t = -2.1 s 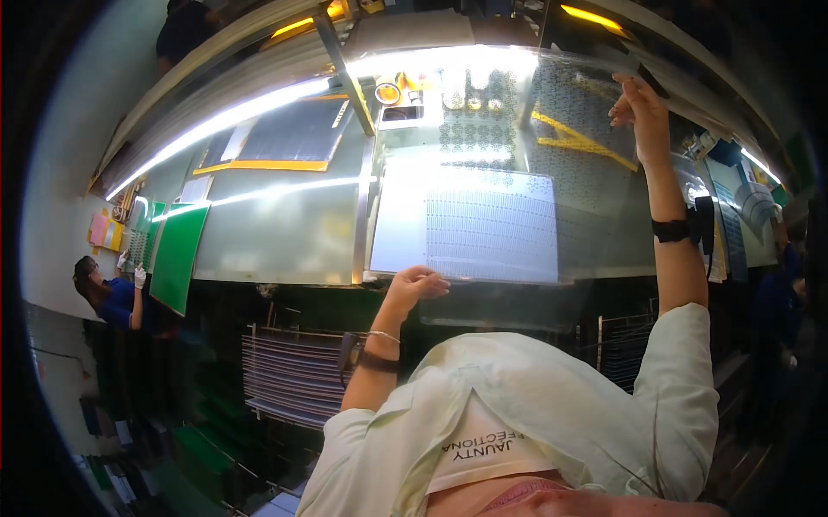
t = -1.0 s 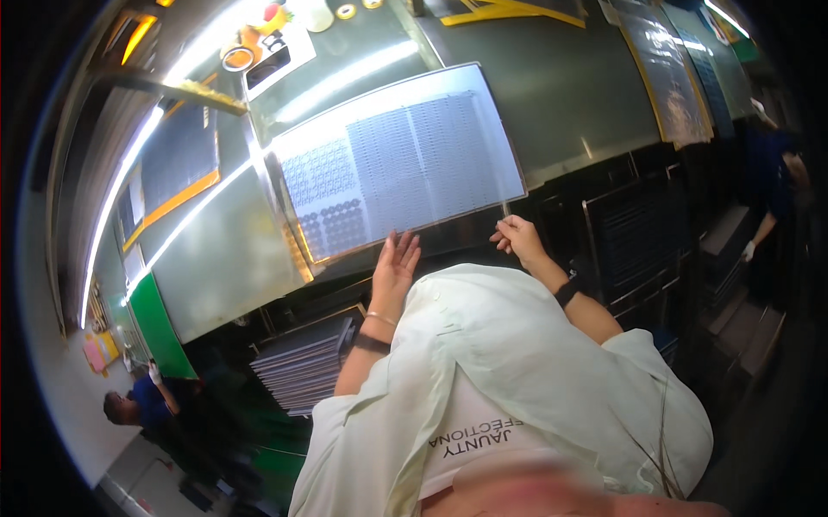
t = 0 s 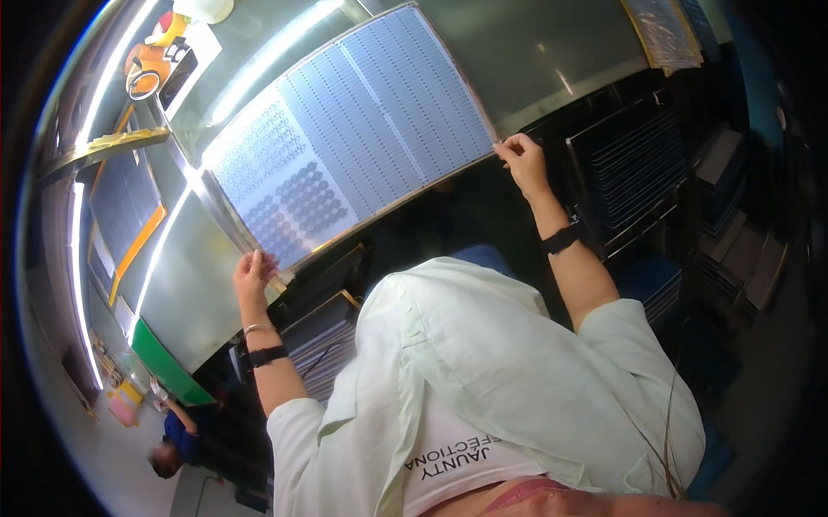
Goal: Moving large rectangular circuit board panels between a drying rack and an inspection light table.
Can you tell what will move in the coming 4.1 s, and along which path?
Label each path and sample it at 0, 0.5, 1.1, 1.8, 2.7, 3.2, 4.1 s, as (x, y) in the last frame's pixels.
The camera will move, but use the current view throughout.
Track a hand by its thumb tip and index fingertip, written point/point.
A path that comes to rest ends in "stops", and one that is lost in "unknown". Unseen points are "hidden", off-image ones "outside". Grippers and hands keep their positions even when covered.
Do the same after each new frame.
left hand: (257, 252)/(263, 254) (224, 216)/(246, 215) (228, 151)/(199, 155) (235, 147)/(215, 141) (237, 153)/(209, 154) (289, 249)/(260, 260) (305, 268)/(313, 268)
right hand: (497, 146)/(503, 150) (503, 141)/(511, 147) (512, 142)/(519, 146) (519, 145)/(526, 146) (474, 74)/(457, 48) (509, 136)/(507, 144) (521, 139)/(503, 126)

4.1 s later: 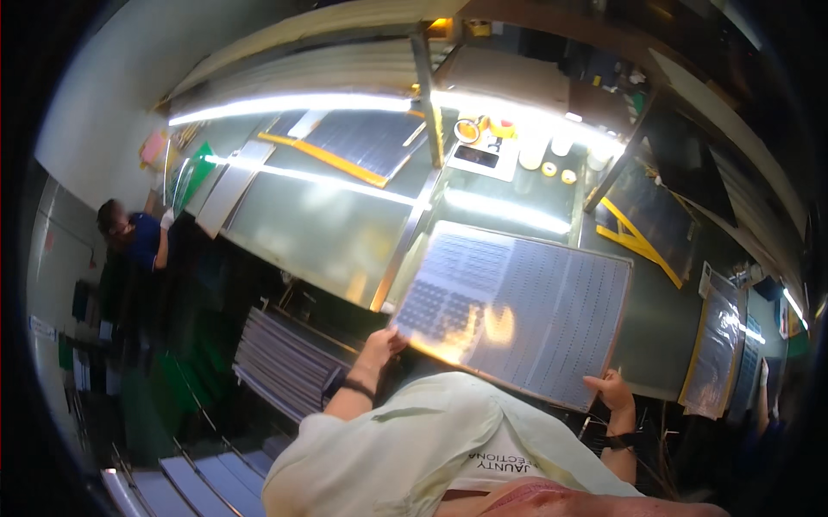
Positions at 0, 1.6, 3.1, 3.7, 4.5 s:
blue circuit board panel: hidden outside outside (631, 381) (608, 325)
blue circuit board panel with tan back: hidden hidden hidden (725, 357) (416, 274)
left hand: (392, 324)/(397, 331) (459, 345)/(453, 345) (599, 434)/(596, 428) (573, 319)/(582, 330) (335, 289)/(352, 288)
right hand: (587, 381)/(583, 369) outside outside (663, 427)/(658, 416) (668, 346)/(660, 341)

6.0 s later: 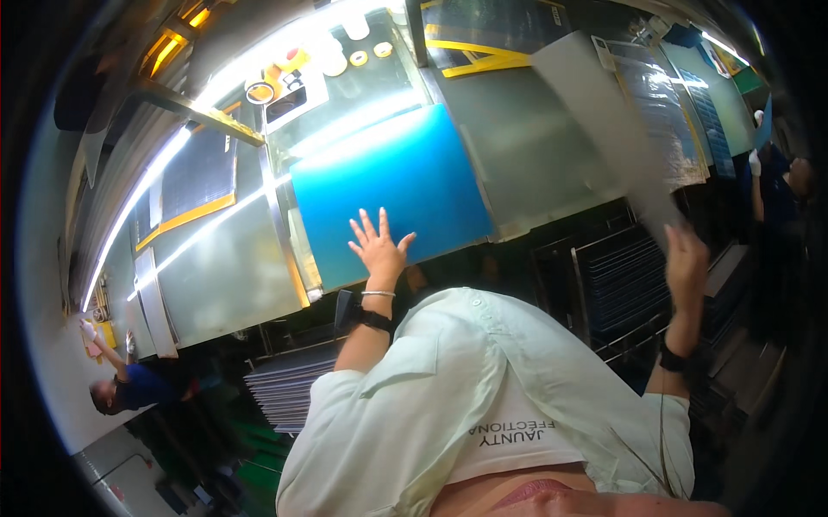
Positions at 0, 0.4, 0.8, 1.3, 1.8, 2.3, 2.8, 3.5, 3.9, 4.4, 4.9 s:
blue circuit board panel with tan back: (608, 129) (580, 162) (642, 189) (642, 189) (642, 189) (642, 189) (642, 189) hidden hidden hidden hidden
dark grid-patterned film: hidden hidden outside (564, 46) (572, 168) (565, 167) (570, 160) (511, 126) (379, 211) (377, 221) (385, 203)
blue circuit board panel: hidden hidden outside (552, 50) (567, 167) (559, 155) stops
right hand: (669, 228)/(666, 210) (547, 207)/(542, 186) outside (594, 123)/(594, 116) (579, 234)/(576, 231) (530, 256)/(553, 237) (541, 242)/(549, 237) (624, 240)/(621, 230) (503, 258)/(499, 240) (480, 254)/(477, 256) (497, 230)/(502, 234)

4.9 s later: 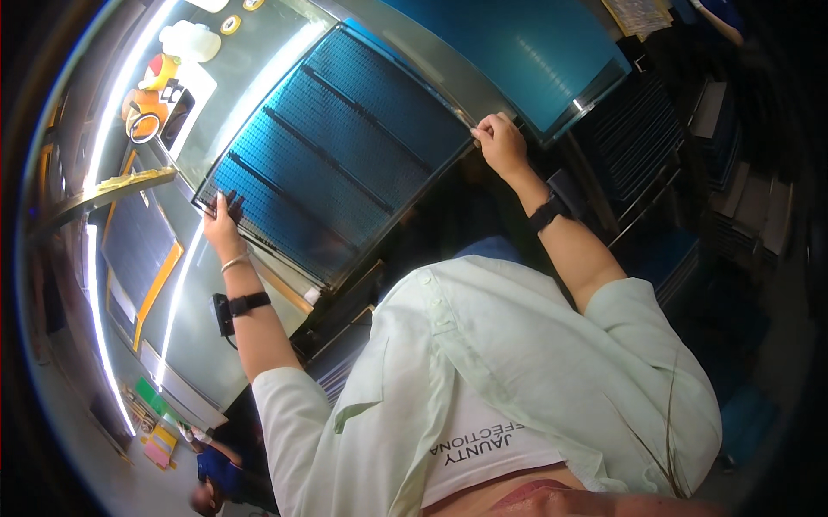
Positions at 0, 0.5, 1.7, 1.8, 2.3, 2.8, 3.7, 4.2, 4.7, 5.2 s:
blue circuit board panel: (336, 153) (336, 153) (336, 153) (336, 153) (336, 153) (336, 153) (336, 153) (336, 153) (350, 157) (360, 135)
dark grid-patterned film: (334, 158) (336, 152) (339, 158) (336, 162) (343, 151) (343, 151) (342, 149) (343, 150) (353, 153) (361, 133)
left hand: (220, 195)/(221, 194) (218, 184)/(219, 184) (228, 182)/(223, 185) (233, 189)/(217, 197) (239, 174)/(226, 172) (238, 175)/(228, 171) unknown
right hand: (475, 131)/(483, 132) (475, 130)/(485, 133) (475, 127)/(487, 127) (475, 128)/(486, 129) (487, 128)/(498, 131) (489, 127)/(501, 131) (395, 45)/(377, 28) (501, 148)/(481, 124) (485, 132)/(485, 142) (518, 139)/(497, 128)

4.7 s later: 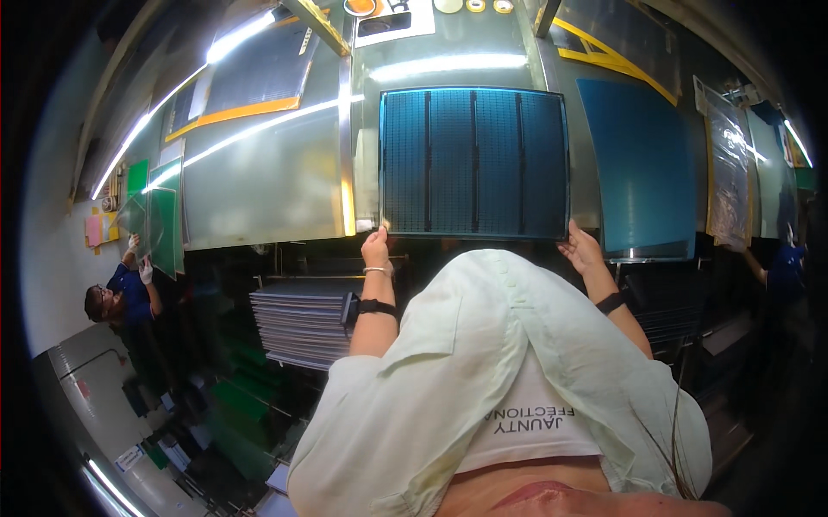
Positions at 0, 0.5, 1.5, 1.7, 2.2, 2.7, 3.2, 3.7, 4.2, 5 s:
blue circuit board panel: (474, 162) (501, 153) hidden hidden hidden hidden hidden hidden hidden hidden
dark grid-patterned film: (474, 162) (500, 153) hidden hidden hidden hidden hidden hidden hidden hidden
blue circuit board panel: (640, 165) (640, 165) (640, 165) (626, 166) (629, 162) (648, 175) (702, 379) (669, 385) (666, 365) (668, 360)
left hand: (382, 225)/(388, 230) (377, 223)/(384, 224) (580, 231)/(572, 233) (584, 216)/(578, 229) (583, 212)/(568, 216) (573, 220)/(575, 219) (656, 238)/(646, 240) (569, 219)/(554, 227) (574, 211)/(564, 219) (577, 205)/(568, 218)
right hand: (569, 223)/(564, 230) (596, 236)/(588, 220) (693, 149)/(694, 155) (672, 229)/(681, 231) (677, 221)/(679, 230) (684, 248)/(683, 241) (678, 441)/(679, 436) (654, 399)/(648, 401) (654, 375)/(649, 378) (653, 368)/(648, 371)

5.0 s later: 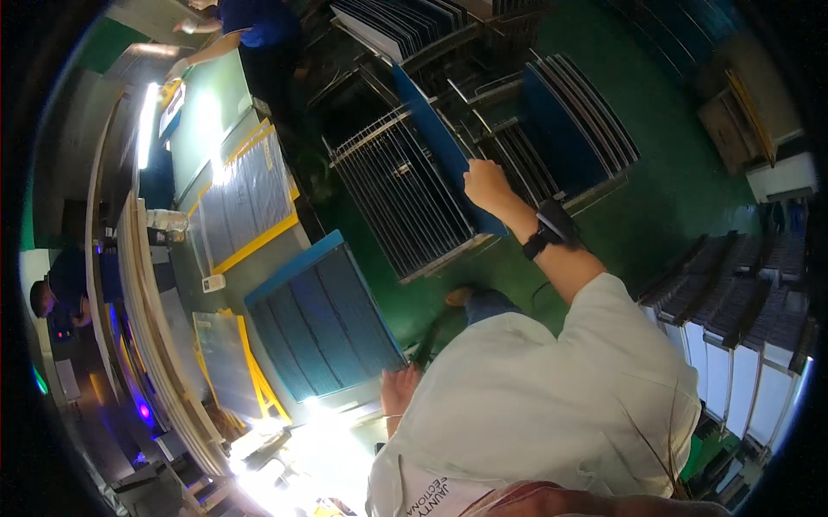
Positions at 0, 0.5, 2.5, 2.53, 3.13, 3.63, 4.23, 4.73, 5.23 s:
blue circuit board panel with tan back: (298, 261) (298, 261) (298, 261) (298, 261) (348, 376) (393, 456) stops
dark grid-patterned film: (323, 323) (323, 323) (357, 420) (358, 426) (365, 504) (365, 476) (323, 360) (321, 374) (235, 351)
blue circuit board panel: (323, 323) (323, 323) (358, 419) (359, 425) (366, 503) (366, 474) (323, 358) (326, 360) (364, 425)
left hand: (382, 371)/(398, 368) (380, 372)/(399, 366) (420, 447)/(417, 436) (421, 451)/(418, 441) (445, 507)/(433, 502) (419, 479)/(408, 475) (338, 397)/(336, 374) (337, 395)/(335, 390) (385, 471)/(385, 465)
right hand: (465, 175)/(472, 173) (464, 177)/(471, 176) (359, 327)/(363, 321) (361, 309)/(367, 302) (383, 328)/(381, 326) (357, 366)/(362, 363) (386, 370)/(373, 367) (375, 383)/(362, 389) (239, 409)/(237, 402)

